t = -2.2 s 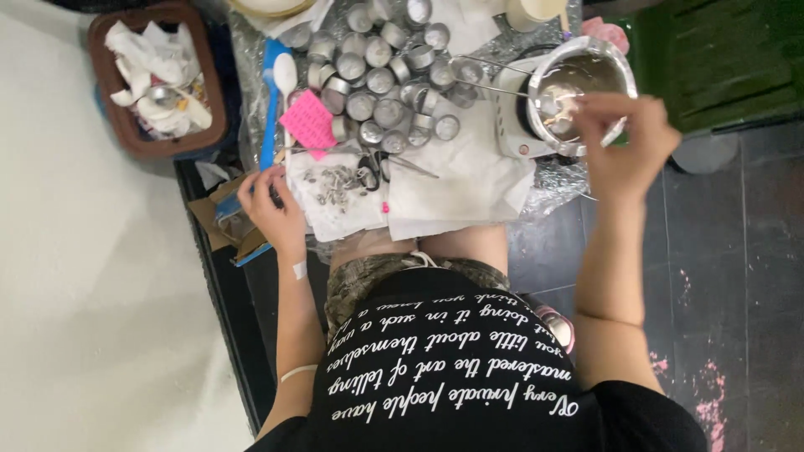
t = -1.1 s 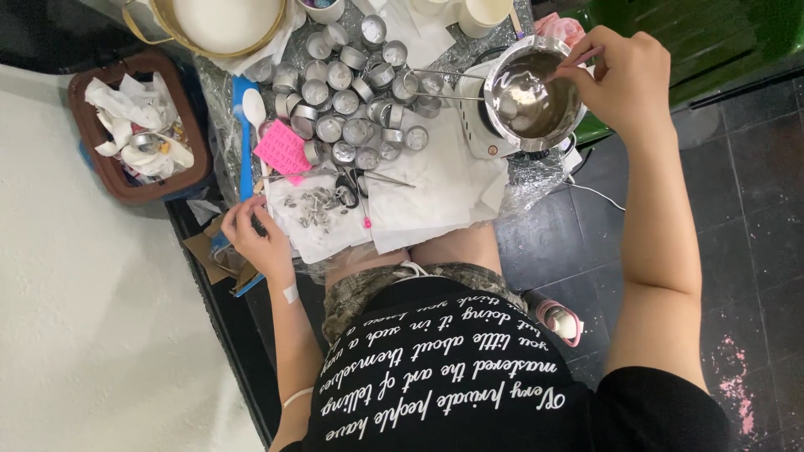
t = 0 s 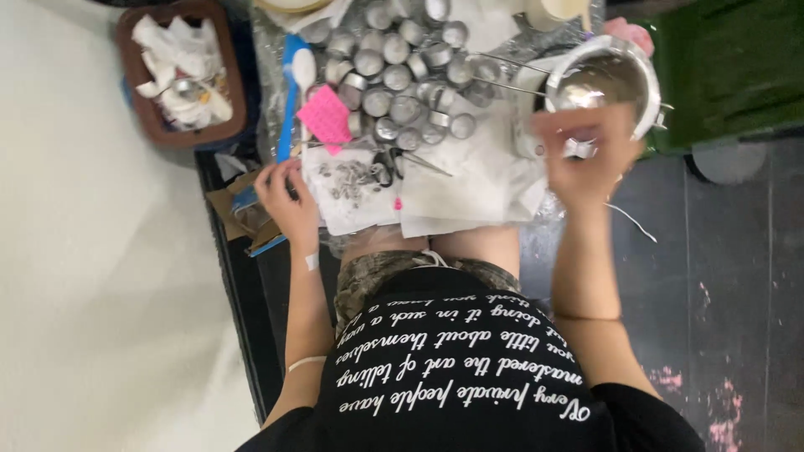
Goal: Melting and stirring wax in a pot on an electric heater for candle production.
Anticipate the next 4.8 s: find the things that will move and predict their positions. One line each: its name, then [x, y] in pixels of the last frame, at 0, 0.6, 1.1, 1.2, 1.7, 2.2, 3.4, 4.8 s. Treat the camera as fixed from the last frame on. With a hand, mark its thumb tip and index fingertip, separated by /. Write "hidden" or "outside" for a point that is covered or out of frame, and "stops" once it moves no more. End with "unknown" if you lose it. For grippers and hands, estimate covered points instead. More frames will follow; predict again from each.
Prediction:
pink tweezers: [572, 132] [589, 110] [600, 96] [612, 91] [659, 93] [629, 92] [670, 83] [572, 114]
right hand: [546, 119]/[559, 122] [477, 142]/[491, 138] [586, 104]/[603, 101] [600, 99]/[614, 97] [642, 105]/[661, 101] [619, 98]/[627, 98] [657, 91]/[669, 90] [554, 113]/[576, 107]

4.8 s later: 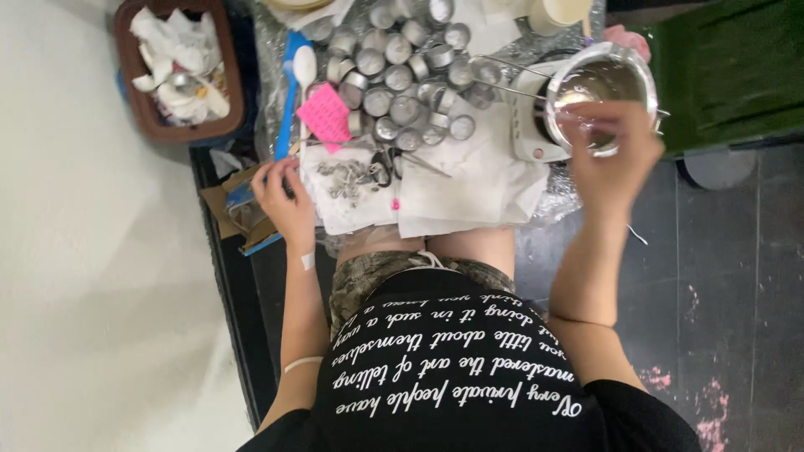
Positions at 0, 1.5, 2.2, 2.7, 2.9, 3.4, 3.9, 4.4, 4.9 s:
pink tweezers: [580, 117] [608, 103] [655, 95] [686, 118] [672, 126] [640, 106] [655, 104] [673, 104] [683, 109]
right hand: [563, 115]/[584, 109] [587, 117]/[603, 111] [630, 105]/[646, 103] [663, 108]/[673, 114] [658, 120]/[670, 125] [628, 113]/[639, 112] [641, 111]/[655, 109] [663, 113]/[675, 111] [670, 112]/[684, 115]

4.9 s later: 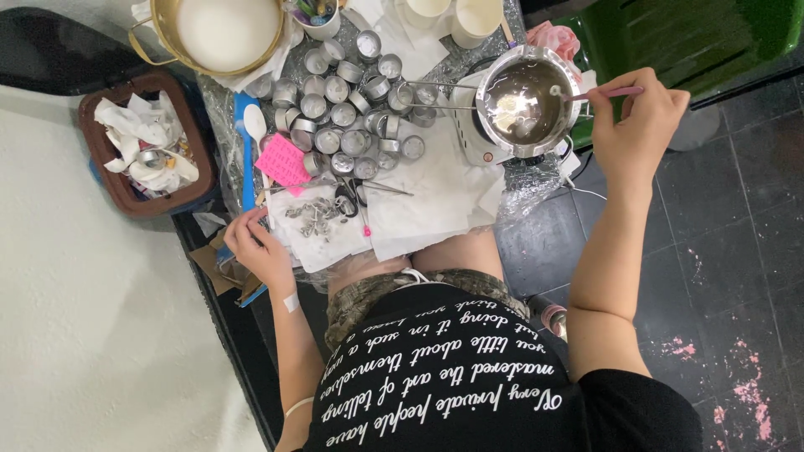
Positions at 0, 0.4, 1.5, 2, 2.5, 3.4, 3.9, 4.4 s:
pink tweezers: [605, 94] [554, 138] [415, 190] [424, 193] [421, 198] hidden hidden hidden
blue silicone spatula: [246, 152] [246, 152] [246, 152] [248, 147] [221, 141] [470, 163] [484, 183] [500, 170]
left hand: [252, 220]/[258, 211] [254, 221]/[258, 212] [243, 222]/[234, 212] [256, 199]/[234, 183] [210, 186]/[196, 175] [427, 229]/[434, 201] [449, 210]/[449, 202] [456, 203]/[457, 187]
right hand: [596, 99]/[607, 100] [535, 129]/[548, 135] [412, 183]/[416, 177] [422, 190]/[454, 151] [424, 195]/[450, 158] [561, 117]/[529, 125] [558, 115]/[536, 135] [615, 159]/[622, 155]

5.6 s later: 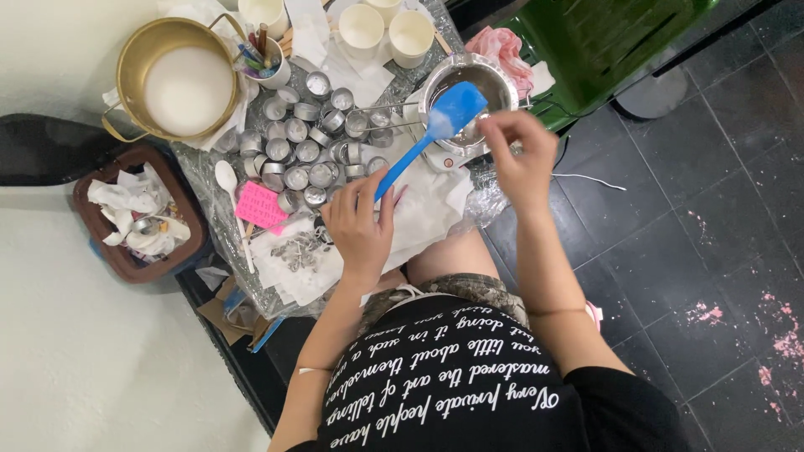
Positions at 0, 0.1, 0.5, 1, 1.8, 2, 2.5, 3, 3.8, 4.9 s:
blue silicone spatula: [423, 143] [422, 146] [420, 141] [419, 134] [464, 148] [502, 122] [525, 121] [535, 127] [545, 130] [523, 139]
left hand: [390, 189]/[382, 171] [390, 189]/[382, 172] [387, 185]/[380, 170] [392, 182]/[377, 159] [429, 209]/[391, 164] [420, 220]/[400, 186] [420, 225]/[416, 211] [418, 223]/[417, 214] [432, 221]/[431, 210] [473, 122]/[469, 120]
right hand: [487, 125]/[487, 121] [490, 102]/[492, 99] [505, 86]/[516, 100] [505, 100]/[499, 80] [464, 163]/[456, 145] [514, 122]/[513, 116] [561, 120]/[553, 114] [580, 128]/[577, 122] [596, 144]/[594, 136] [563, 157]/[561, 147]

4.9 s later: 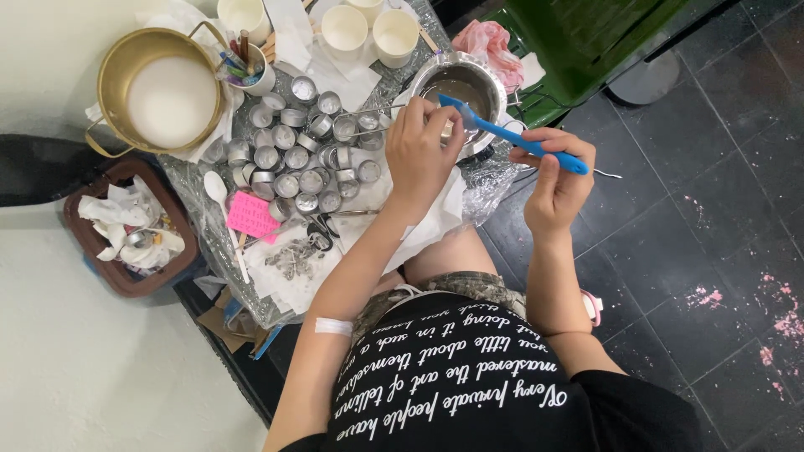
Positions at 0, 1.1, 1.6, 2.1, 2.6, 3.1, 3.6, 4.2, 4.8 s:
blue silicone spatula: [509, 136] [509, 132] [508, 137] [513, 134] [482, 137] [489, 142] stops
left hand: [457, 121]/[453, 119] [244, 187]/[237, 190] [213, 132]/[210, 120] [276, 173]/[273, 157] [431, 250]/[429, 215] [435, 249]/[426, 215] [255, 166]/[254, 160] [272, 163]/[271, 163] [269, 163]/[268, 164]
right hand: [550, 153]/[548, 142] [551, 140]/[552, 129] [550, 145]/[548, 138] [555, 140]/[557, 134] [501, 138]/[506, 135] [513, 138]/[516, 139] [521, 142]/[526, 141] stops

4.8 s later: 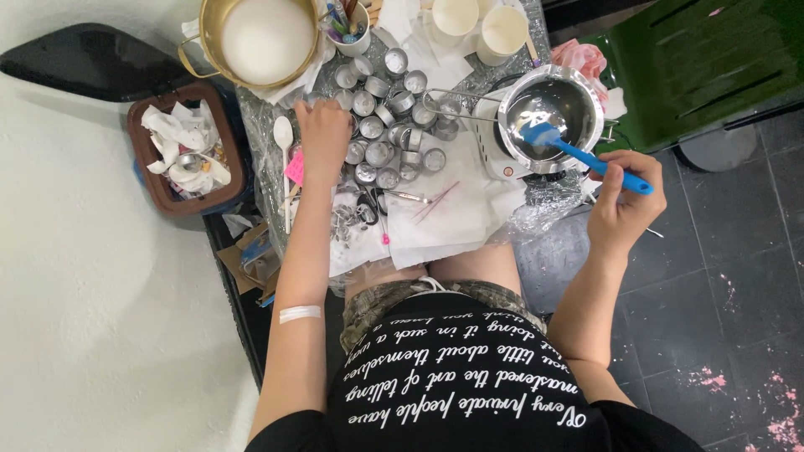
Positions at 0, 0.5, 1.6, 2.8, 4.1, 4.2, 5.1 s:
blue silicone spatula: [584, 157] [586, 157] [587, 157] [567, 168] [581, 168] stops
left hand: [345, 123]/[344, 124] [380, 15]/[368, 21] [455, 187]/[453, 153] [443, 173]/[409, 129] [464, 138]/[441, 89] [458, 155]/[429, 114] [479, 221]/[483, 207]
right hand: [615, 161]/[615, 161] [614, 160]/[614, 163] [614, 159]/[611, 163] [592, 164]/[593, 168] [614, 163]/[597, 169] [605, 162]/[592, 166] [605, 162]/[600, 164]

